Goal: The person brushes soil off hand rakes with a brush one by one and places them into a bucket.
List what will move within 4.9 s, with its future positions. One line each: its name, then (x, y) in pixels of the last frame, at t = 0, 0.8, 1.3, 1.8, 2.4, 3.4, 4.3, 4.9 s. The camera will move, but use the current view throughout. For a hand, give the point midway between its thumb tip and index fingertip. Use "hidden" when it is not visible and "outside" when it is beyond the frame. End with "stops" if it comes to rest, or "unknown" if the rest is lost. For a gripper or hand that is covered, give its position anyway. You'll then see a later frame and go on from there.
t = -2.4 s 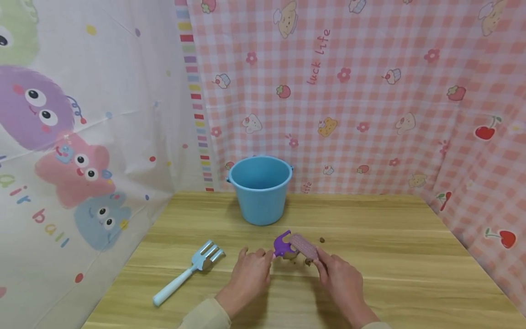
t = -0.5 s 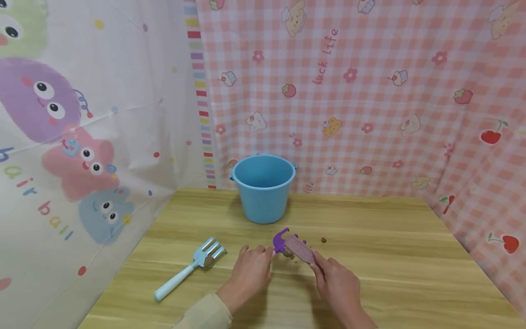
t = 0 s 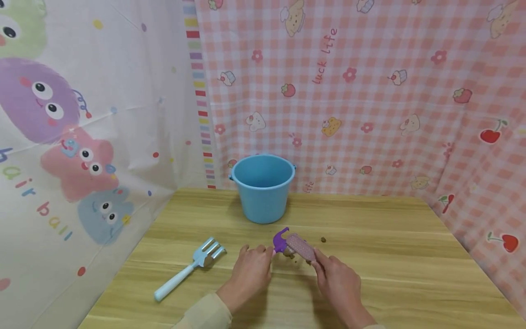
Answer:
pink cleaning brush: (307, 253) (305, 250) (319, 247) (307, 252) (302, 254) (310, 252) stops

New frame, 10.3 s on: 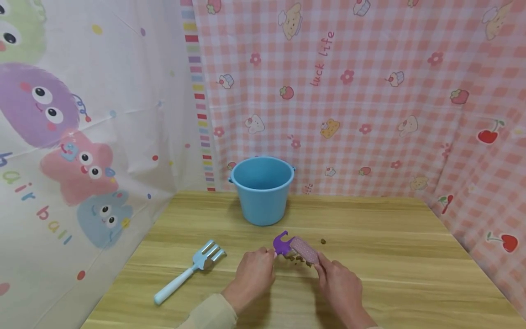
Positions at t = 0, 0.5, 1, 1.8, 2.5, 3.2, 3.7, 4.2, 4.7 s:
pink cleaning brush: (310, 255) (311, 248) (308, 254) (313, 252) (306, 252) (312, 255) (323, 250) (310, 253) (313, 250)

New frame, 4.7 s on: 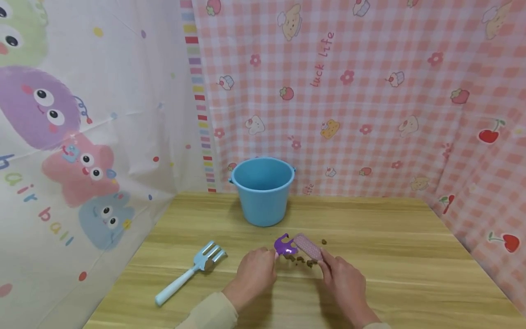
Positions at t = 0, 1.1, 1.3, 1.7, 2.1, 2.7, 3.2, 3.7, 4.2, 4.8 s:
pink cleaning brush: (313, 250) (317, 250) (327, 250) (319, 247) (316, 247) (304, 252) (315, 246) (306, 252) (316, 245) (308, 250)
right hand: (316, 252) (319, 249) (326, 250) (323, 249) (320, 249) (310, 252) (316, 249) (310, 252) (317, 247) (310, 251)

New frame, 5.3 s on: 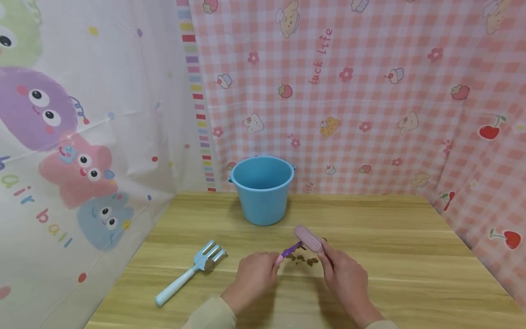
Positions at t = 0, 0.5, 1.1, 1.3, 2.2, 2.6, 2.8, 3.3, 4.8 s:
purple hand rake with pink handle: (286, 253) (287, 254) (292, 261) (293, 260) (290, 255) (285, 252) (281, 249) (281, 245) (254, 165)
pink cleaning brush: (314, 244) (312, 246) (314, 244) (315, 244) (306, 248) (308, 250) (327, 246) (315, 249) (353, 245)
left hand: (276, 262) (276, 261) (285, 262) (285, 262) (283, 257) (277, 252) (273, 252) (272, 247) (246, 174)
right hand: (315, 246) (314, 247) (316, 245) (318, 244) (311, 246) (314, 250) (326, 247) (317, 250) (354, 248)

